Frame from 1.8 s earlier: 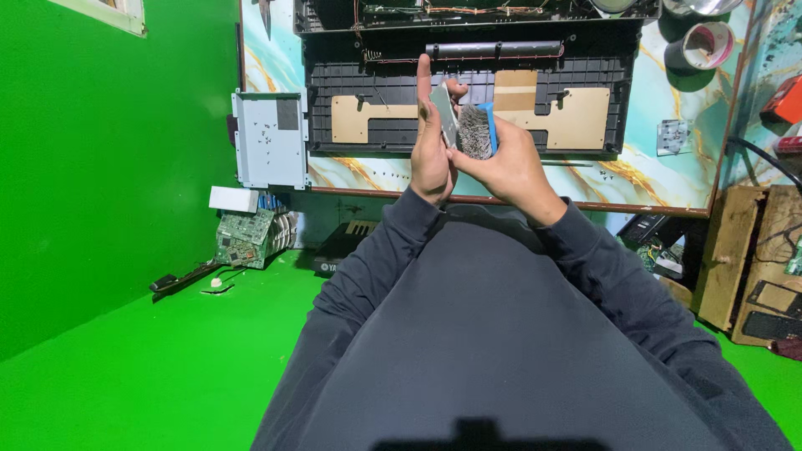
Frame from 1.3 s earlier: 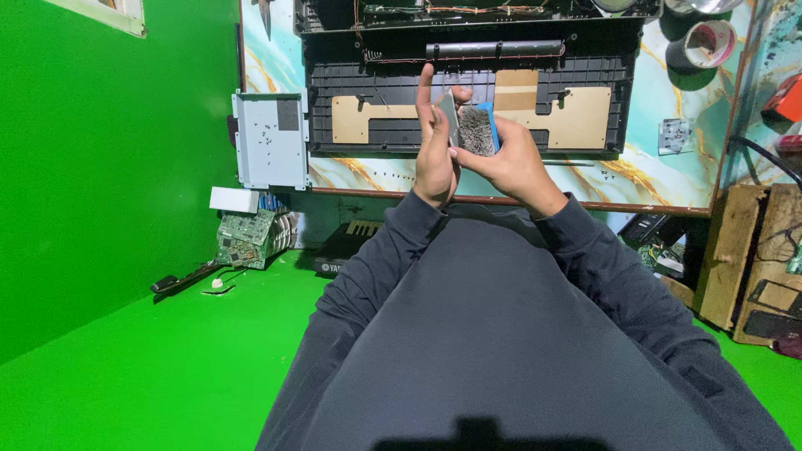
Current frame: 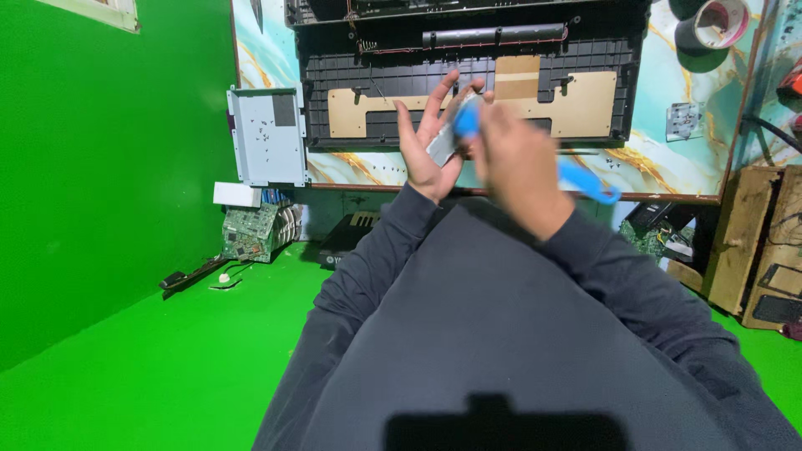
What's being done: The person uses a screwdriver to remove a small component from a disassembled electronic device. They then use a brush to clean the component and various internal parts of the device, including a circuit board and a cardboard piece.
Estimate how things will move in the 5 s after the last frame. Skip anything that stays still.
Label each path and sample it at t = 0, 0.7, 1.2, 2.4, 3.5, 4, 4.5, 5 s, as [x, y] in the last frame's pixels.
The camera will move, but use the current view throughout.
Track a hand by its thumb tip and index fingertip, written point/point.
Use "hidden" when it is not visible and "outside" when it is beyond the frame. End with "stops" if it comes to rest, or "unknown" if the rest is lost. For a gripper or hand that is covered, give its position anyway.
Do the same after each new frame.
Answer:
blue-handled cleaning brush: [520, 150] [534, 148] [534, 151] [480, 173] [461, 168] [522, 155] [595, 156] [608, 170]
small rectangular circuit board component: [451, 133] [452, 149] [450, 152] [439, 122] [401, 140] [445, 142] [513, 136] [546, 127]
left hand: [391, 98]/[456, 74] [395, 113]/[455, 81] [404, 113]/[456, 84] [395, 100]/[440, 86] [372, 95]/[418, 89] [410, 97]/[456, 85] [472, 102]/[519, 78] [499, 99]/[548, 79]
right hand: [470, 139]/[482, 104] [481, 133]/[495, 116] [483, 135]/[492, 108] [429, 162]/[435, 142] [414, 142]/[431, 115] [471, 131]/[482, 102] [534, 147]/[546, 117] [541, 162]/[553, 141]

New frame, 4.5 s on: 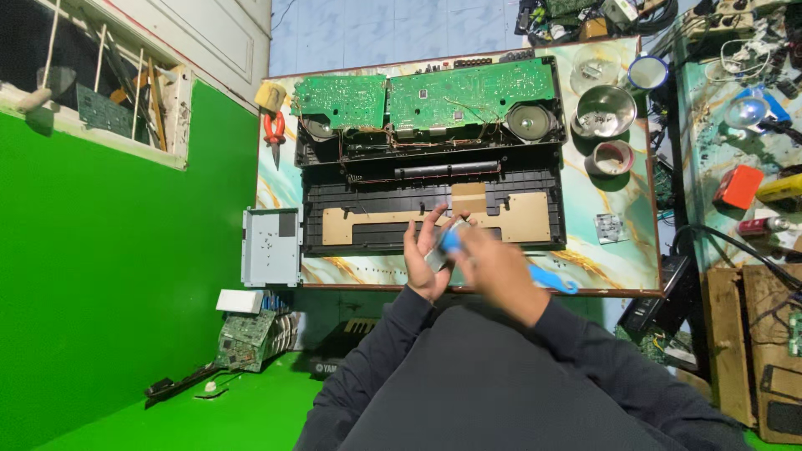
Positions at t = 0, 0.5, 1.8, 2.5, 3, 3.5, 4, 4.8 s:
blue-handled cleaning brush: [501, 261] [509, 271] [510, 232] [518, 222] [510, 234] [497, 239] [491, 228] [438, 259]
small rectangular circuit board component: [444, 247] [467, 240] [451, 241] [458, 243] [468, 233] [464, 256] [455, 234] [394, 221]
left hand: [409, 222]/[443, 206] [427, 220]/[464, 206] [409, 214]/[447, 194] [418, 220]/[453, 200] [463, 245]/[466, 201] [414, 214]/[471, 203] [416, 217]/[464, 206] [368, 205]/[401, 189]
right hand: [455, 255]/[461, 233] [458, 266]/[465, 250] [485, 221]/[480, 215] [483, 225]/[493, 208] [475, 231]/[479, 213] [467, 247]/[468, 228] [455, 250]/[472, 201] [393, 252]/[401, 223]

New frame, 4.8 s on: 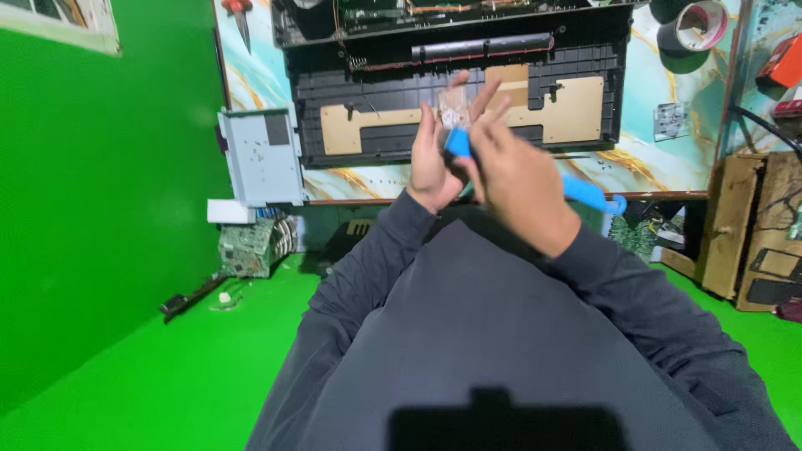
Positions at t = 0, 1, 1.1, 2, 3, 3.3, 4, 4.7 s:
blue-handled cleaning brush: [526, 172] [435, 165] [446, 140] [552, 183] [731, 176] [717, 182] [593, 193] [464, 170]
small rectangular circuit board component: [455, 120] [387, 141] [397, 150] [486, 127] [615, 157] [608, 162] [520, 134] [410, 159]
left hand: [419, 100]/[466, 73] [357, 112]/[415, 102] [356, 110]/[416, 102] [454, 104]/[506, 85] [585, 108]/[644, 90] [576, 115]/[634, 101] [488, 109]/[542, 91] [400, 110]/[436, 102]
right hand: [462, 165]/[474, 125] [385, 143]/[409, 102] [398, 111]/[416, 95] [494, 169]/[523, 116] [656, 166]/[669, 131] [647, 165]/[660, 136] [535, 183]/[547, 139] [422, 152]/[432, 115]

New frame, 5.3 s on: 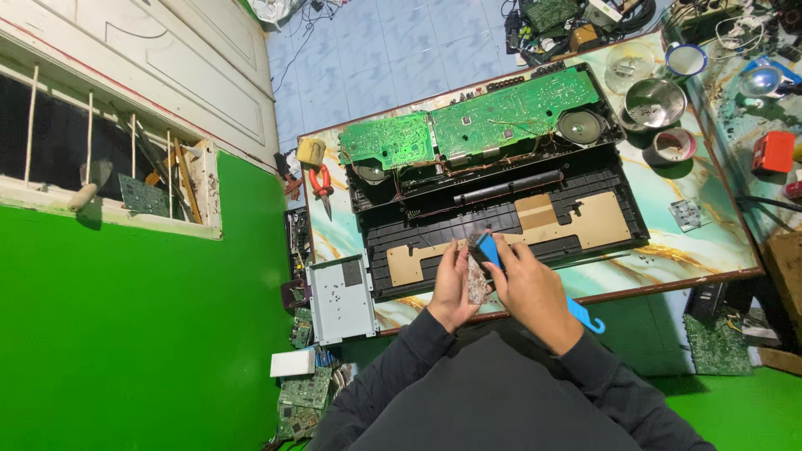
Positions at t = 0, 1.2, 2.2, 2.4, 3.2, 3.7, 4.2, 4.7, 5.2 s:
blue-handled cleaning brush: [533, 282] [637, 283] [540, 278] [509, 292] [538, 282] [625, 297] [649, 255] [588, 252] [445, 260]
small rectangular circuit board component: [476, 276] [566, 254] [479, 272] [451, 277] [483, 284] [555, 256] [598, 269] [564, 277] [403, 275]
left hand: [455, 239]/[489, 233] [520, 232]/[567, 212] [440, 240]/[481, 224] [426, 249]/[466, 237] [452, 249]/[492, 237] [535, 242]/[559, 224] [568, 241]/[587, 229] [532, 248]/[546, 229] [380, 258]/[393, 241]
right hand: [487, 266]/[497, 236] [594, 278]/[598, 253] [489, 269]/[497, 247] [462, 286]/[464, 255] [495, 269]/[503, 239] [584, 294]/[580, 256] [624, 250]/[619, 215] [580, 258]/[573, 225] [431, 266]/[425, 251]

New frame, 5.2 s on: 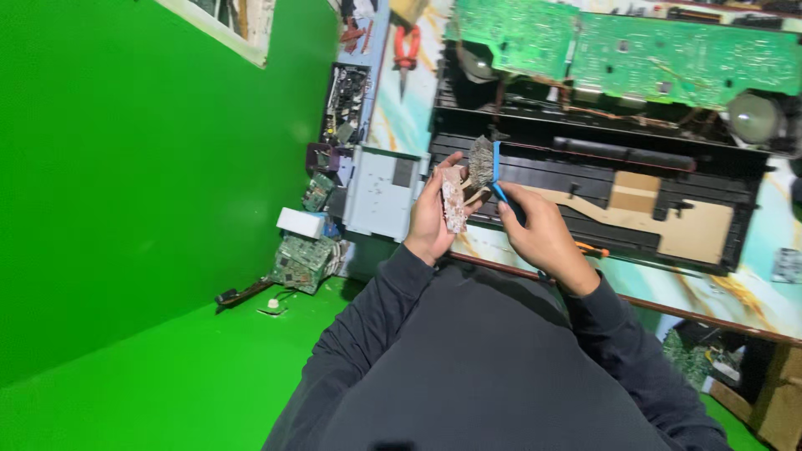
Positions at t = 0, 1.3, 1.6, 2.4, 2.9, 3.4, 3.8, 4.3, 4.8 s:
blue-handled cleaning brush: [504, 198] [420, 110] stops
small rectangular circuit board component: [454, 198] [377, 158] [411, 165] [701, 242] [718, 248] [748, 254] [734, 267] [707, 291] [698, 284]
left hand: [435, 170]/[457, 155] [357, 137]/[376, 126] [388, 141]/[408, 125] [660, 225]/[666, 195] [683, 231]/[691, 217] [695, 239]/[700, 229] [693, 257]/[695, 247] [677, 276]/[678, 269] [668, 277]/[664, 270]
right hand: [498, 203]/[496, 182] [408, 147]/[411, 132] [432, 178]/[428, 174] [734, 252]/[710, 243] [748, 260]/[732, 246] outside/[785, 262] outside/[801, 281] [758, 296]/[758, 278] [755, 296]/[750, 281]

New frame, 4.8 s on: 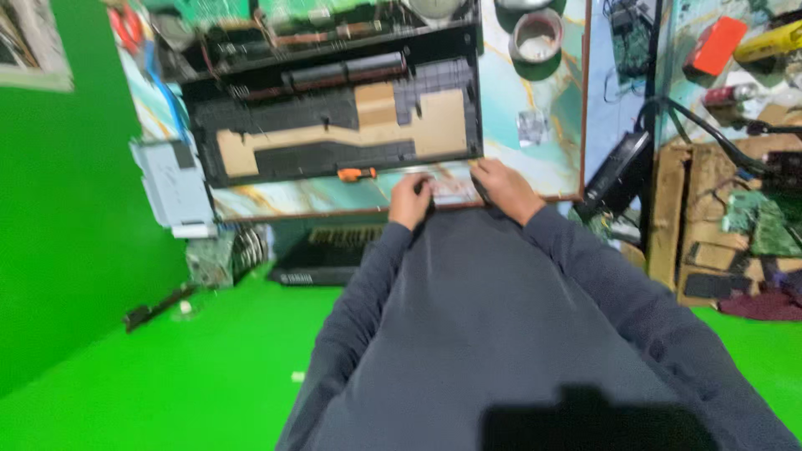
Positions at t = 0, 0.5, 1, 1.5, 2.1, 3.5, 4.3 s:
left hand: [428, 190]/[426, 184] [426, 187]/[424, 183] [442, 186]/[441, 180] [451, 191]/[445, 180] [452, 190]/[446, 174] [405, 213]/[405, 214] [264, 200]/[269, 206]
right hand: [480, 188]/[471, 176] [485, 183]/[479, 170] [472, 193]/[471, 182] [472, 191]/[473, 183] [472, 195]/[474, 184] [449, 188]/[449, 195] [319, 196]/[321, 203]

